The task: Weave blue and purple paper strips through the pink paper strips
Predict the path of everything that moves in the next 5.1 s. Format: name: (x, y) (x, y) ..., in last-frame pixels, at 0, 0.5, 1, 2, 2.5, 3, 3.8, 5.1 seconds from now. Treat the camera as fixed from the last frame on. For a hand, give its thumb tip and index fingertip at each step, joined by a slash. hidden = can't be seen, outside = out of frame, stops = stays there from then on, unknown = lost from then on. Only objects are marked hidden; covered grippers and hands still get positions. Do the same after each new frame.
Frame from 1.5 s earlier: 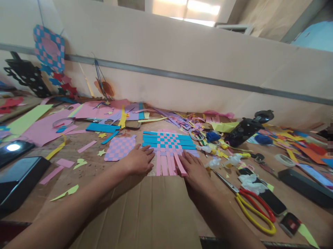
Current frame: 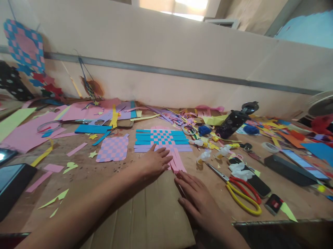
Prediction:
brown cardboard sheet: (142, 210) (143, 214) (143, 214) (140, 209) (138, 208) (134, 205) stops
pink paper strip: hidden hidden hidden hidden hidden (165, 167) (164, 149) (162, 136)
left hand: (169, 164)/(172, 160) (171, 175)/(175, 170) (172, 179)/(176, 171) (165, 182)/(173, 173) (157, 155)/(162, 157) (158, 143)/(163, 141) (161, 155)/(165, 149) (163, 145)/(163, 146)
right hand: (182, 197)/(173, 180) (182, 212)/(174, 193) (183, 185)/(175, 172) (175, 178)/(168, 171) (173, 173)/(165, 170) (168, 174)/(164, 173) (170, 149)/(168, 152) (184, 158)/(180, 157)

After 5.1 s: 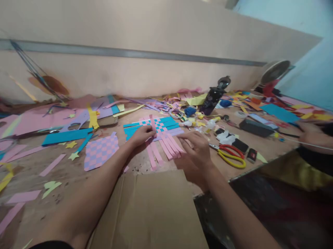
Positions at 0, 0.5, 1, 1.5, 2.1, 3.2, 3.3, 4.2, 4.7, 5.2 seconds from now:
small white glue bottle: hidden hidden (192, 130) (170, 125) (168, 129) (164, 151) (164, 151) (166, 131) (163, 132) (164, 131)

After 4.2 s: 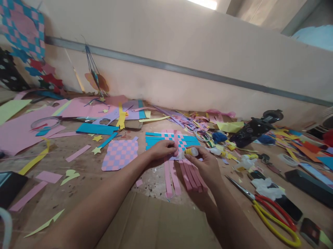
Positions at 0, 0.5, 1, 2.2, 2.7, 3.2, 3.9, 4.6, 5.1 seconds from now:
right hand: (185, 154)/(187, 152) (182, 153)/(184, 151) (182, 152)/(184, 152) (180, 151)/(183, 150) (178, 151)/(183, 152) (179, 150)/(183, 153) (178, 150)/(183, 152) (181, 154)/(184, 150) (179, 152)/(184, 152)

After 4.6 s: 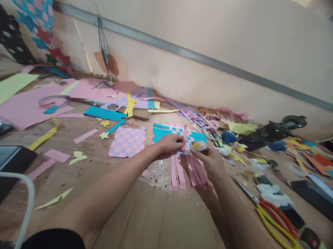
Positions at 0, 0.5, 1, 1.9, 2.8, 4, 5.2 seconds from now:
small white glue bottle: (198, 147) (195, 146) (195, 146) (196, 146) (198, 147) (234, 158) (223, 161)
pink paper strip: (185, 136) (186, 136) (185, 135) (185, 135) (185, 136) (189, 168) (189, 168)
left hand: (183, 145)/(182, 148) (184, 145)/(183, 148) (182, 146)/(182, 148) (182, 145)/(181, 148) (182, 145)/(182, 148) (179, 153)/(181, 156) (170, 164)/(173, 164)
right hand: (190, 149)/(193, 146) (188, 146)/(193, 147) (188, 145)/(193, 150) (189, 146)/(193, 149) (190, 148)/(195, 150) (240, 162)/(244, 159) (229, 163)/(229, 160)

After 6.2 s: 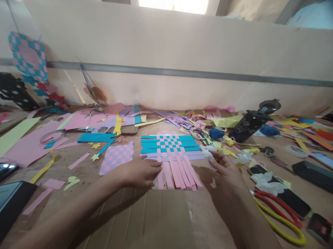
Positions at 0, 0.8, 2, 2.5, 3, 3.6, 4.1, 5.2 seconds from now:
small white glue bottle: (207, 154) (199, 165) (170, 181) (167, 178) (173, 167) (187, 162) (180, 151) (166, 152)
brown cardboard sheet: (146, 220) (139, 223) (137, 233) stops
pink paper strip: (160, 178) hidden hidden hidden (164, 171) (161, 143) stops
left hand: (152, 182)/(159, 177) (158, 170)/(158, 177) unknown
right hand: (208, 157)/(211, 152) (201, 159)/(201, 155) (169, 173)/(166, 173) (166, 171)/(164, 167) (176, 160)/(174, 158) (187, 158)/(187, 153) (173, 155)/(177, 149) (160, 155)/(165, 155)

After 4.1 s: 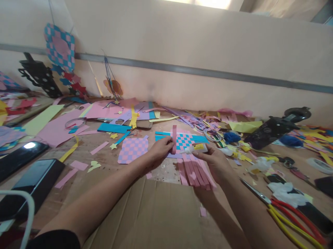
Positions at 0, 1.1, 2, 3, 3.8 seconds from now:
small white glue bottle: (197, 149) (183, 148) (183, 149) (184, 148) (186, 148)
right hand: (191, 151)/(194, 146) (176, 151)/(180, 151) (177, 151)/(181, 152) (177, 151)/(181, 151) (179, 151)/(184, 151)

